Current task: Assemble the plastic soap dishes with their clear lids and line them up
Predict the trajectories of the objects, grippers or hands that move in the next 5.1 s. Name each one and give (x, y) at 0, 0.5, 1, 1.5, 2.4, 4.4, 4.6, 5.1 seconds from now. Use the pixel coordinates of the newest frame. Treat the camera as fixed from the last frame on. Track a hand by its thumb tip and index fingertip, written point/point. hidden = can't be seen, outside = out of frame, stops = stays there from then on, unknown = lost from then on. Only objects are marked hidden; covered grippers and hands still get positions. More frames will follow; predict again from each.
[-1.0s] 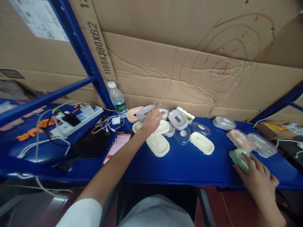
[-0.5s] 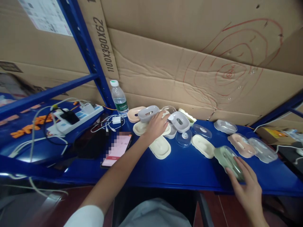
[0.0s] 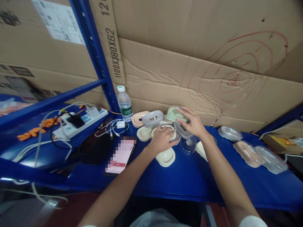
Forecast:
green soap dish body: (176, 115) (186, 107) (187, 108) (168, 113) (160, 111) (176, 114) stops
clear plastic lid: (178, 112) (189, 105) (189, 105) (171, 110) hidden (164, 121) stops
grey soap dish body: (184, 130) (184, 130) (184, 130) (184, 130) (184, 130) (182, 138) (178, 136) (178, 136)
left hand: (177, 140)/(175, 134) (170, 122)/(173, 123) (169, 119)/(171, 116) (169, 115)/(162, 105) (163, 113)/(151, 104) outside/(211, 212) unknown
right hand: (177, 120)/(176, 110) (188, 110)/(187, 100) (189, 111)/(187, 102) (172, 117)/(168, 107) (163, 120)/(159, 114) (192, 148)/(187, 145) (192, 145)/(189, 142) (194, 145)/(191, 143)

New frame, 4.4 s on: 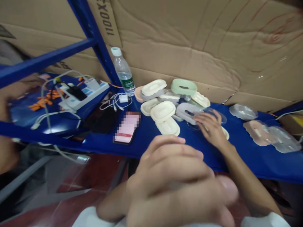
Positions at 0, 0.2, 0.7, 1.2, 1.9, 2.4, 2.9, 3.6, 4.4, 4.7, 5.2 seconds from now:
pink soap dish body: (259, 133) (259, 133) (259, 133) (253, 129) (247, 135) (166, 141) (159, 134) (222, 111) (226, 107) (226, 107) hidden
clear plastic lid: (260, 131) (260, 131) (260, 131) (256, 128) (258, 135) (196, 119) (183, 109) (179, 107) hidden hidden hidden
cream soap dish base: hidden hidden hidden hidden hidden hidden hidden (173, 144) (194, 129) (225, 98) (226, 106)
grey soap dish body: (243, 113) (243, 113) (243, 113) (243, 113) (243, 113) (243, 113) (243, 113) (243, 113) (243, 113) (243, 113) (241, 119)
clear plastic lid: (244, 111) (244, 111) (244, 111) (244, 111) (244, 111) (244, 111) (244, 111) (244, 111) (244, 111) (244, 111) (243, 117)
right hand: (198, 124)/(193, 121) (198, 122)/(196, 118) (201, 122)/(198, 119) (245, 129)/(258, 123) (247, 143)/(265, 135) (193, 132)/(195, 116) (183, 124)/(181, 109) (221, 117)/(221, 115) (202, 142)/(197, 134) (223, 109)/(224, 105) (234, 120)/(243, 115)

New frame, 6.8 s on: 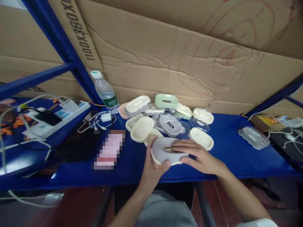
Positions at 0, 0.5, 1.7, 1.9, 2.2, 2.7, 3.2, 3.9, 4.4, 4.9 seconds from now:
grey soap dish body: (168, 150) (194, 125) (192, 124) stops
cream soap dish base: (167, 163) (175, 161) (196, 117) stops
grey soap dish body: (254, 138) (254, 138) (244, 145) (243, 146) (209, 160) (152, 164) (156, 161) (182, 113) (189, 108) (189, 108)
clear plastic lid: (255, 136) (255, 136) (245, 143) (244, 144) (212, 158) (191, 108) (193, 114) hidden hidden hidden
cream soap dish base: hidden hidden hidden hidden hidden (157, 181) (160, 175) (159, 163) (159, 160) (184, 100)
left hand: (171, 162)/(157, 139) (179, 174)/(166, 148) (164, 164)/(163, 152) (170, 170)/(172, 158) (199, 199)/(175, 151) (158, 170)/(139, 148) (165, 168)/(144, 146) (166, 170)/(146, 147) (164, 165)/(144, 146) (158, 162)/(154, 146)
right hand: (183, 161)/(174, 148) (199, 132)/(195, 127) unknown

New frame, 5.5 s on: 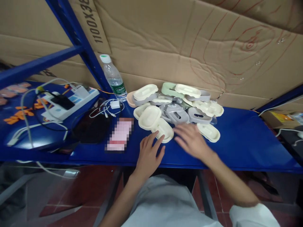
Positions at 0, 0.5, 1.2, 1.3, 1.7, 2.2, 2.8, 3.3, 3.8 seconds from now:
clear plastic lid: hidden (170, 112) (170, 112) (170, 112) (170, 112) (170, 112) (170, 112) (169, 114) (160, 136)
cream soap dish base: (163, 131) (167, 142) (167, 148) (166, 151) (168, 152) (164, 152) (160, 148) (162, 147) hidden
grey soap dish body: (177, 115) (177, 115) (173, 134) (170, 139) (169, 143) (165, 144) (159, 141) (162, 142) (160, 141)
left hand: (162, 146)/(165, 138) (164, 152)/(167, 146) (164, 154)/(158, 131) (163, 154)/(158, 131) (164, 154)/(168, 142) (158, 157)/(163, 146) (156, 154)/(157, 144) (155, 153)/(152, 134) (155, 150)/(149, 131)
right hand: (177, 138)/(173, 128) (182, 153)/(174, 147) (185, 149)/(179, 139) (183, 154)/(177, 144) (179, 157)/(172, 149) (175, 158)/(168, 150) (170, 152)/(164, 144) (174, 125)/(171, 115) (171, 144)/(164, 136)

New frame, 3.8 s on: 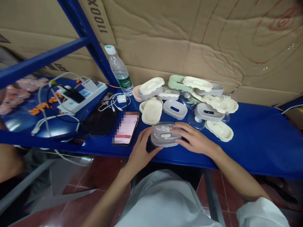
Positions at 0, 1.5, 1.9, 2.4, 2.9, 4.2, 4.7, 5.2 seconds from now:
clear plastic lid: (166, 132) (172, 140) (170, 142) (181, 147) (263, 144) (257, 129) stops
grey soap dish body: (165, 137) (171, 143) (170, 145) (181, 149) (262, 146) (255, 131) stops
cream soap dish base: (152, 111) (152, 111) (152, 111) (152, 111) (152, 114) (161, 138) (165, 131) (167, 132)
grey soap dish body: (175, 109) (175, 109) (175, 109) (175, 109) (175, 109) (168, 124) (164, 125) (166, 127)
left hand: (160, 145)/(154, 127) (163, 153)/(162, 133) (162, 154)/(162, 135) (162, 153)/(164, 138) (163, 139)/(161, 124) (153, 145)/(156, 136) (158, 136)/(160, 127) (163, 106)/(165, 95)
right hand: (177, 141)/(170, 132) (179, 156)/(176, 141) (178, 156)/(174, 142) (191, 162)/(188, 149) (256, 152)/(277, 145) (177, 132)/(172, 129) (170, 135)/(167, 132) (175, 129)/(172, 131)

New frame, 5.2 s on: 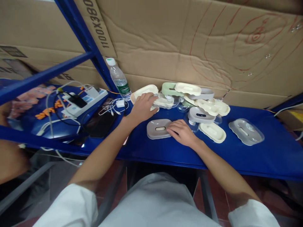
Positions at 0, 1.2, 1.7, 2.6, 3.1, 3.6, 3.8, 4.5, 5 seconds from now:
clear plastic lid: (164, 101) (164, 111) (160, 124) (157, 130) (155, 129) (155, 128) (157, 128) (156, 129) (167, 130)
grey soap dish body: (160, 129) (163, 129) (161, 133) (158, 134) (156, 132) (157, 131) (158, 131) (157, 132) (168, 133)
clear plastic lid: (182, 103) (180, 109) (172, 115) (172, 115) (172, 115) (172, 115) (172, 115) hidden hidden
left hand: (158, 110)/(159, 99) (166, 118)/(175, 114) (157, 138)/(159, 123) (153, 141)/(155, 129) (154, 141)/(151, 126) (152, 138)/(151, 126) (153, 138)/(152, 125) (154, 142)/(153, 126) (150, 140)/(149, 124)
right hand: (167, 130)/(166, 132) (175, 121)/(172, 110) (172, 130)/(167, 122) (164, 144)/(157, 129) (162, 142)/(156, 127) (165, 143)/(162, 120) (167, 141)/(163, 120) (165, 141)/(158, 125) (178, 145)/(172, 129)

